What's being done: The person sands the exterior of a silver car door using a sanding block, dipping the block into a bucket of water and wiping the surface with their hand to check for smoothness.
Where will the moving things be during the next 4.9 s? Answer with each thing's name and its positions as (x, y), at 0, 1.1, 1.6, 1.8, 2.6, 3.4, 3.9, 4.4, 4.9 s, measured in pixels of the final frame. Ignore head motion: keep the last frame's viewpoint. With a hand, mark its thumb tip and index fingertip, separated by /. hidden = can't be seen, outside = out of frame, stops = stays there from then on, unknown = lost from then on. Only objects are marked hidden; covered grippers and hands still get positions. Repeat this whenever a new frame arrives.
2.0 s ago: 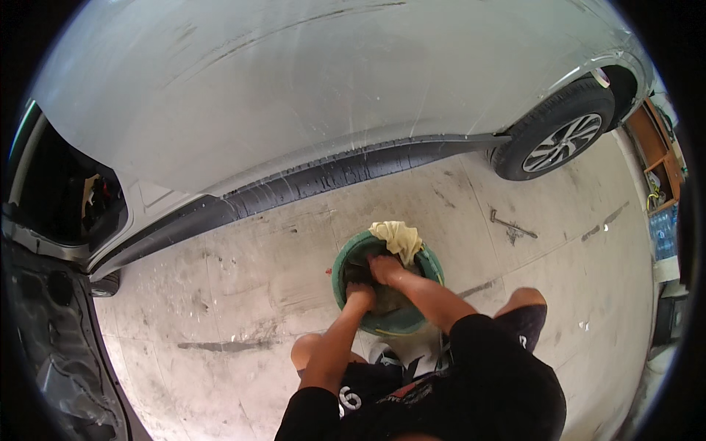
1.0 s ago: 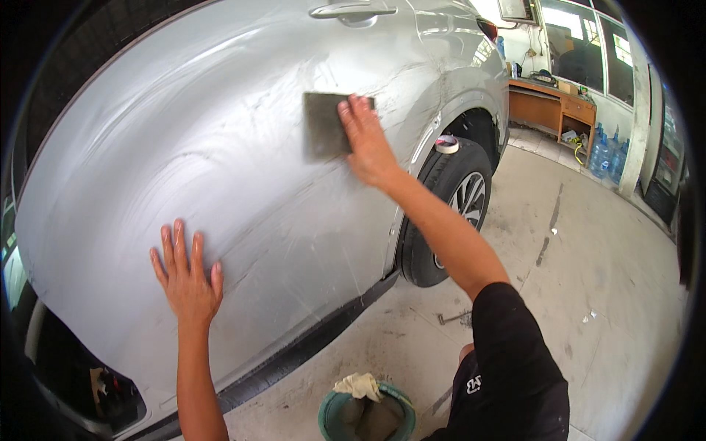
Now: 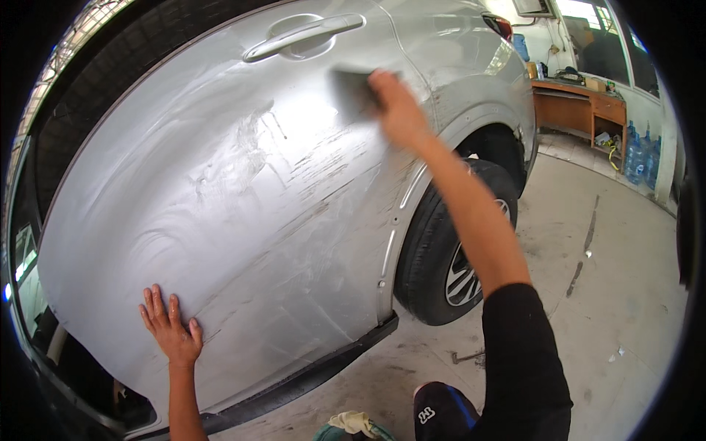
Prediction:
dark grey sandpaper sheet: (362, 94) (391, 51) (369, 77) (393, 48) (372, 90) (399, 85) (418, 70) (347, 139) (304, 192)
right hand: (379, 105)/(374, 76) (389, 77)/(392, 51) (377, 83)/(386, 59) (384, 70)/(396, 50) (367, 93)/(373, 65) (368, 86)/(373, 68) (374, 62)/(387, 46) (313, 150)/(316, 120) (288, 188)/(277, 154)

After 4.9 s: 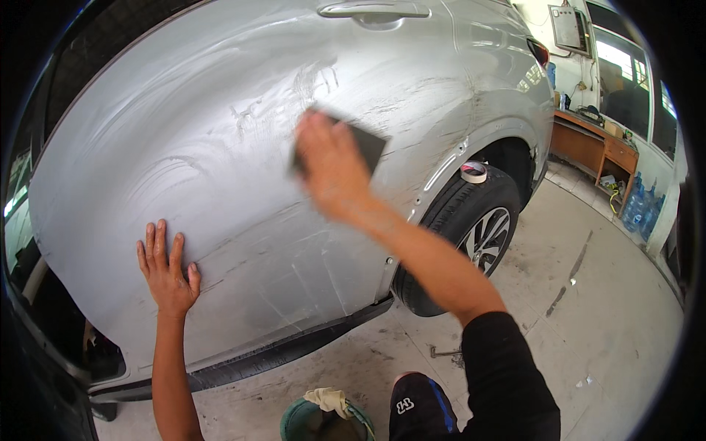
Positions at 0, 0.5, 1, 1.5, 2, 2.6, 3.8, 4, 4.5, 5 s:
dark grey sandpaper sheet: (340, 152) (319, 124) (407, 83) (442, 82) (351, 100) (464, 77) (451, 79) (422, 132) (379, 169) (379, 170)
right hand: (324, 145)/(322, 108) (293, 124)/(301, 87) (388, 71)/(400, 56) (407, 64)/(415, 52) (314, 97)/(323, 71) (427, 57)/(442, 47) (421, 66)/(434, 51) (401, 129)/(410, 101) (353, 177)/(359, 138) (348, 192)/(353, 152)

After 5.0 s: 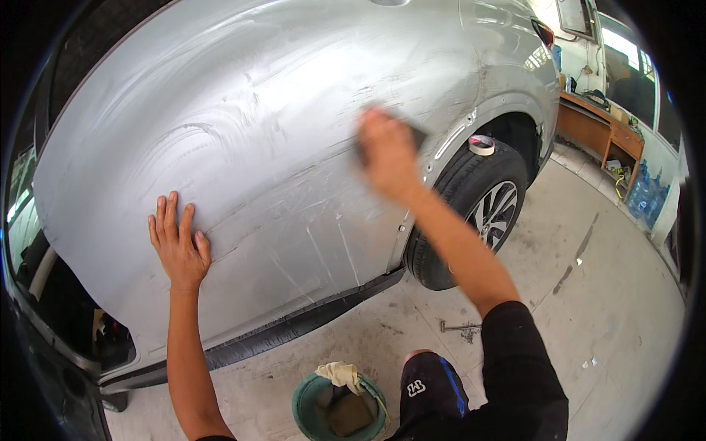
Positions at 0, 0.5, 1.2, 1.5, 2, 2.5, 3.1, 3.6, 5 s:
dark grey sandpaper sheet: (393, 139) (328, 129) (438, 103) (441, 112) (451, 104) (444, 117) (371, 219) (416, 88) (431, 72)
left hand: (193, 230)/(190, 202) (193, 230)/(191, 202) (208, 225)/(204, 198) (210, 225)/(206, 199) (202, 228)/(197, 200) (241, 233)/(231, 206) (381, 231)/(369, 219) (426, 118)/(441, 82) (452, 92)/(463, 66)
right hand: (362, 161)/(367, 121) (303, 152)/(299, 108) (410, 96)/(435, 70) (410, 103)/(435, 76) (433, 100)/(452, 74) (415, 131)/(426, 97) (447, 271)/(428, 259) (483, 294)/(480, 284) (480, 305)/(476, 288)

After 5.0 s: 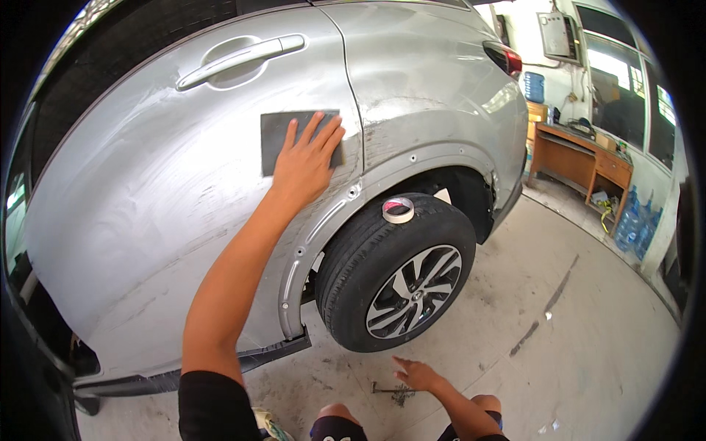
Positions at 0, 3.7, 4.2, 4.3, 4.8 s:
dark grey sandpaper sheet: (300, 143) (309, 156) (314, 155) (312, 156) (309, 127)
left hand: (329, 162)/(342, 127) (340, 178)/(352, 144) (342, 179)/(356, 146) (343, 180)/(355, 147) (339, 142)/(347, 108)
right hand: (393, 376)/(394, 357) (592, 225)/(612, 175) unknown

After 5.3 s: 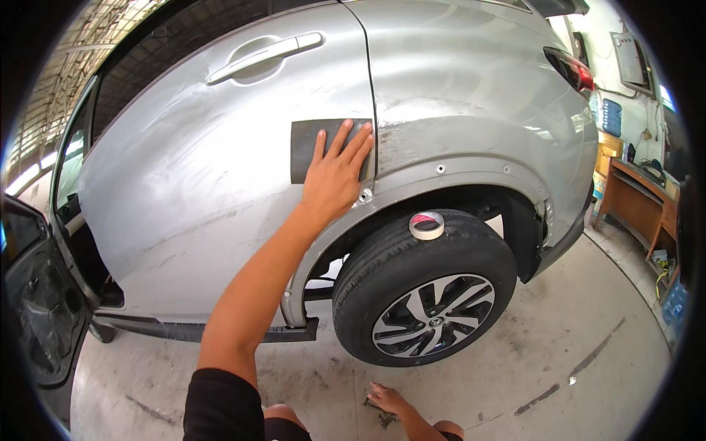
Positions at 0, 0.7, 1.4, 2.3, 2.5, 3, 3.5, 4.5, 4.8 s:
dark grey sandpaper sheet: (330, 151) (328, 148) (330, 145) (314, 103) (288, 131) (307, 115) (316, 132) (322, 152) (316, 172)
left hand: (352, 171)/(369, 135) (353, 164)/(366, 129) (354, 161)/(370, 125) (354, 111)/(352, 84) (322, 132)/(320, 106) (346, 118)/(346, 93) (351, 142)/(359, 109) (344, 171)/(364, 136) (334, 197)/(355, 164)

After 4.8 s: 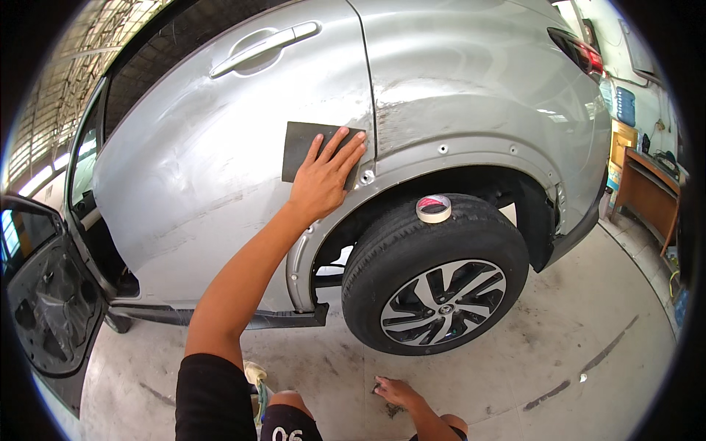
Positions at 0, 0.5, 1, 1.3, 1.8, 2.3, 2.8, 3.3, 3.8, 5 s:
dark grey sandpaper sheet: (322, 154) (333, 142) (336, 170) (328, 144) (315, 153) (324, 118) (312, 144) (327, 118) (325, 113) (301, 117)
left hand: (341, 178)/(360, 145) (360, 162)/(375, 126) (358, 193)/(374, 159) (357, 160)/(368, 127) (336, 173)/(353, 135) (351, 134)/(364, 95) (334, 163)/(349, 126) (352, 135)/(369, 100) (349, 123)/(359, 90) (337, 116)/(331, 87)

